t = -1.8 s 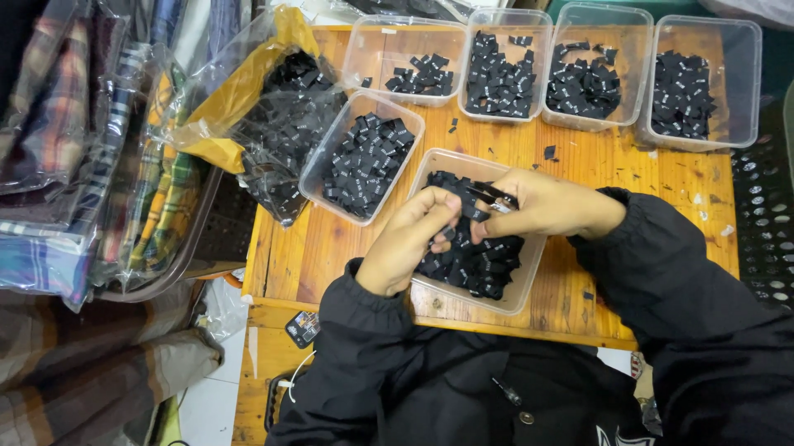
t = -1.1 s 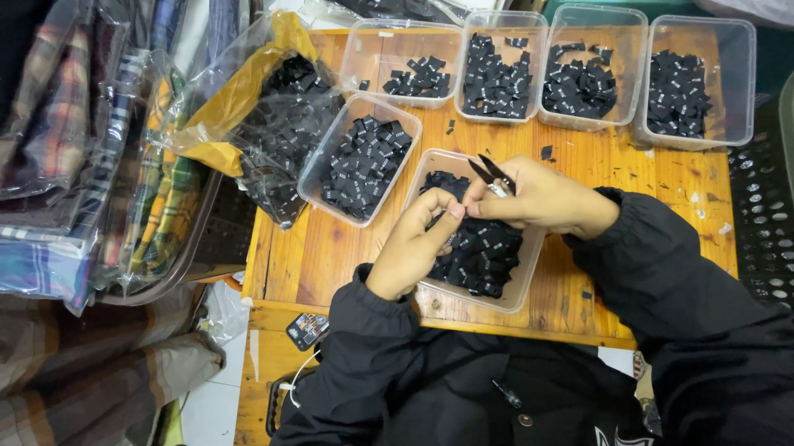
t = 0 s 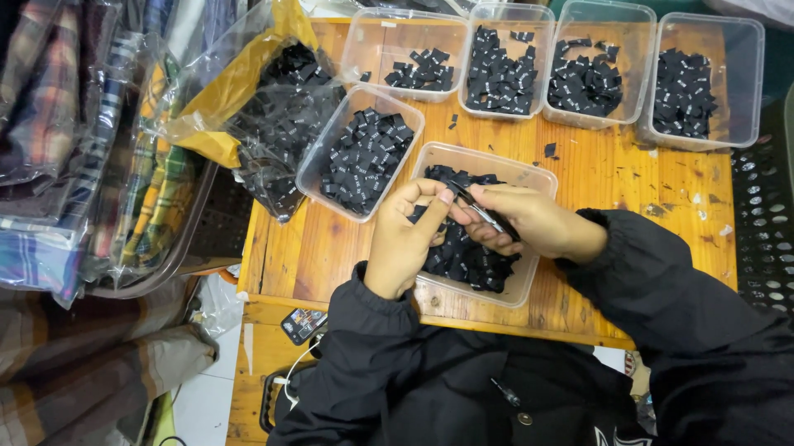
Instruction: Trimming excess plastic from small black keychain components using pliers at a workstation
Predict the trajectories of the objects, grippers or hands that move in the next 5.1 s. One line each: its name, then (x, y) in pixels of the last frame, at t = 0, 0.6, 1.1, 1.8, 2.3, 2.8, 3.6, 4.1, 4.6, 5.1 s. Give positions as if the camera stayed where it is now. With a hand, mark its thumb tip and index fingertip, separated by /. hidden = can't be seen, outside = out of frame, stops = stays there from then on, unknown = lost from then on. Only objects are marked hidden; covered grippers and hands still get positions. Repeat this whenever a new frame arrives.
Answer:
black thread snips: (481, 212) (481, 212) (480, 210) (481, 211) (481, 213) (486, 171) (493, 179) (500, 179) (486, 198) (485, 196)
right hand: (469, 184)/(472, 221) (468, 180)/(468, 222) (466, 177)/(468, 222) (465, 177)/(473, 222) (463, 180)/(474, 222) (473, 173)/(471, 198) (462, 205)/(457, 200) (492, 160)/(470, 185) (479, 166)/(477, 212) (476, 165)/(481, 211)

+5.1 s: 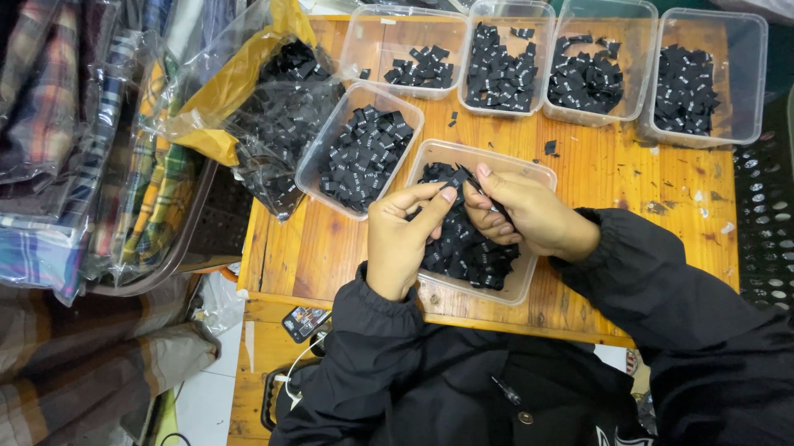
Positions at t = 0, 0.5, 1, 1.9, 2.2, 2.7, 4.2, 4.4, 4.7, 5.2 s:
black thread snips: (484, 193) (484, 193) (482, 193) (482, 194) (493, 180) (514, 150) (498, 177) (499, 175) (505, 170) (505, 162)
small black label: (454, 187) (453, 186) (451, 184) (451, 182) (447, 183) (471, 169) hidden hidden hidden hidden
small black label: hidden hidden hidden hidden hidden hidden (461, 204) (476, 192) stops
bunch of small black labels: (413, 212) (413, 212) (411, 212) (411, 212) (410, 211) hidden (448, 219) (451, 232) (445, 217) (433, 228)
left hand: (453, 189)/(452, 181) (452, 188)/(453, 184) (450, 187)/(451, 184) (449, 187)/(450, 184) (444, 188)/(449, 180) (448, 191)/(458, 185) (429, 166)/(482, 175) (467, 193)/(488, 183) (470, 205)/(487, 181) (461, 221)/(474, 207)
right hand: (475, 162)/(480, 209) (475, 161)/(482, 208) (475, 161)/(484, 208) (474, 162)/(489, 208) (494, 144)/(487, 196) (477, 170)/(475, 162) (461, 195)/(461, 196) (460, 191)/(461, 194) (471, 189)/(470, 188) (484, 174)/(484, 183)

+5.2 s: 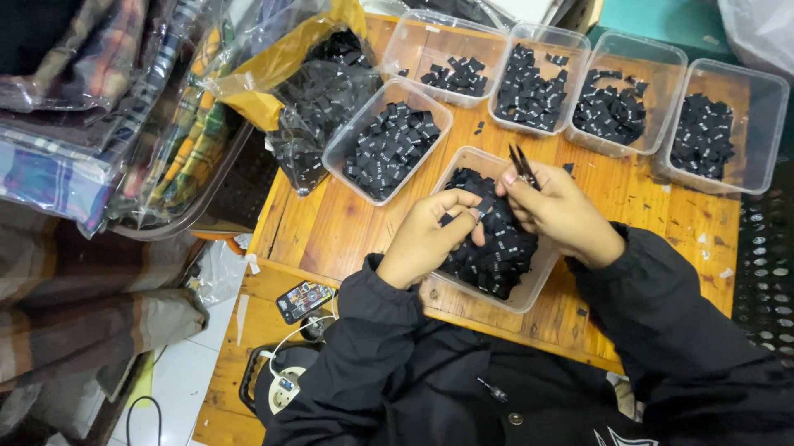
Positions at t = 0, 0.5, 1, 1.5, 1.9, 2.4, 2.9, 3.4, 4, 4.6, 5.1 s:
black thread snips: (524, 170) (524, 180) (523, 180) (523, 179) (520, 187) (500, 212) stops
left hand: (474, 216)/(488, 205) (478, 205)/(486, 224) (480, 190)/(475, 192) (485, 198)/(489, 206) (484, 192)/(488, 193) (485, 197)/(489, 195) (477, 199)/(480, 201) stops
right hand: (502, 178)/(500, 186) (489, 201)/(488, 191) (496, 191)/(498, 190) (496, 192)/(497, 190) (515, 172)/(490, 194) (498, 180)/(496, 225) (495, 180)/(498, 226) stops

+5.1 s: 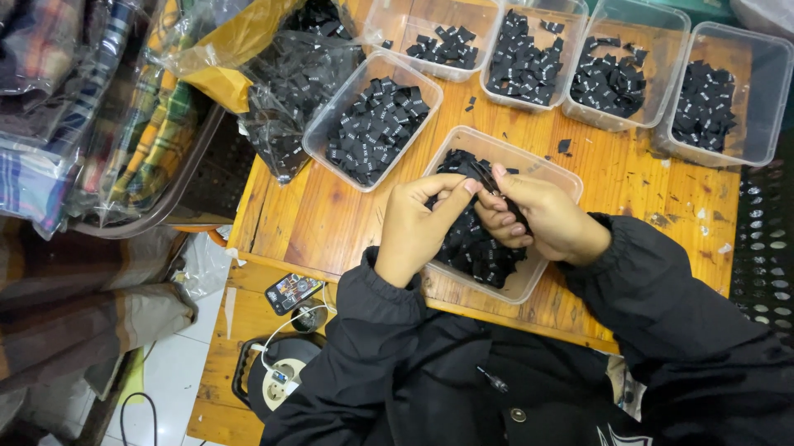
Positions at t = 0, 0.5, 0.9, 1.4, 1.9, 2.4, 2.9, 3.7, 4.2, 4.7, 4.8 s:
black thread snips: (495, 193) (493, 194) (493, 195) (492, 194) (491, 192) (509, 176) (517, 163) (510, 172) (514, 169) (501, 197) (494, 200)
right hand: (493, 159)/(501, 207) (492, 162)/(499, 209) (491, 162)/(499, 211) (489, 164)/(500, 211) (487, 165)/(501, 211) (515, 141)/(492, 189) (486, 176)/(481, 172) (475, 198)/(475, 192) (482, 186)/(481, 180) (502, 155)/(480, 210) (490, 167)/(481, 218)

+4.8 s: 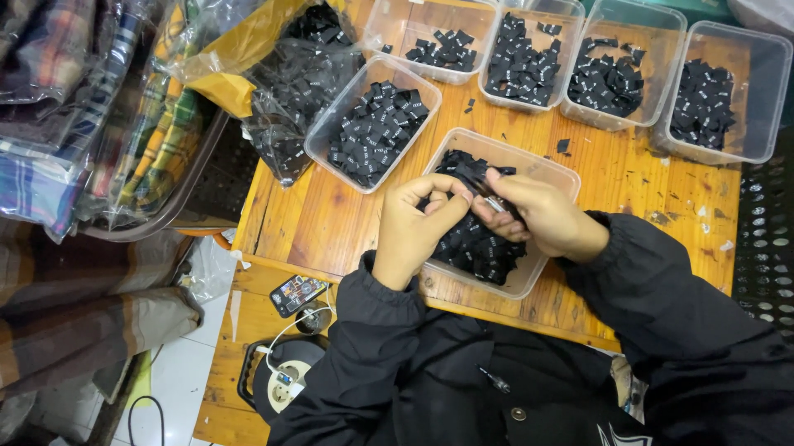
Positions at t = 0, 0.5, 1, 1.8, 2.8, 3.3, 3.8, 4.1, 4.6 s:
black thread snips: (493, 199) (489, 200) (489, 200) (488, 199) (509, 167) (511, 166) (511, 140) (440, 99) (465, 108)
small black label: (471, 191) (473, 189) (473, 189) (472, 188) (474, 185) (472, 187) (478, 156) hidden hidden
bunch of small black labels: (423, 203) (424, 202) (423, 202) (423, 203) (424, 203) (424, 211) (425, 221) (425, 226) (423, 206)
left hand: (468, 197)/(466, 192) (467, 196)/(467, 191) (467, 195)/(467, 189) (467, 195)/(468, 190) (467, 182)/(467, 176) (450, 177)/(470, 179) (449, 186)/(478, 192) (438, 196)/(471, 198) (393, 178)/(446, 170)
right hand: (488, 168)/(480, 218) (480, 168)/(494, 218) (480, 167)/(497, 217) (480, 168)/(500, 216) (484, 175)/(483, 182) (479, 184)/(475, 177) (477, 153)/(479, 158) (416, 118)/(413, 108) (441, 121)/(442, 109)

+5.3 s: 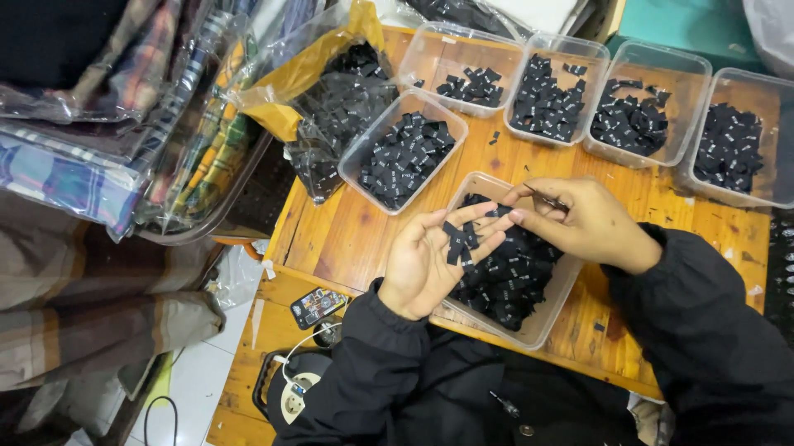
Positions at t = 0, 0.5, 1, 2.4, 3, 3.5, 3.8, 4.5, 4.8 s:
black thread snips: (547, 201) (541, 256) (566, 202) (507, 239) (506, 238) (506, 239) (509, 235) (512, 239) (507, 234)
small black label: (501, 212) (491, 228) stops
bunch of small black labels: (460, 242) (466, 250) (448, 238) (443, 248) stops
left hand: (445, 210)/(497, 202) (468, 216)/(500, 219) (489, 232)/(486, 231) (490, 225)/(486, 220) (491, 229)/(487, 226) (490, 229)/(486, 226) (492, 228)/(489, 223) (484, 225)/(482, 220) (487, 229)/(484, 229)
right hand: (514, 217)/(506, 205) (518, 227)/(506, 230) (515, 216)/(513, 205) (505, 210)/(503, 257) (503, 210)/(512, 259) (502, 210)/(515, 259) (510, 206)/(515, 255) (516, 211)/(494, 252) (507, 209)/(503, 255)

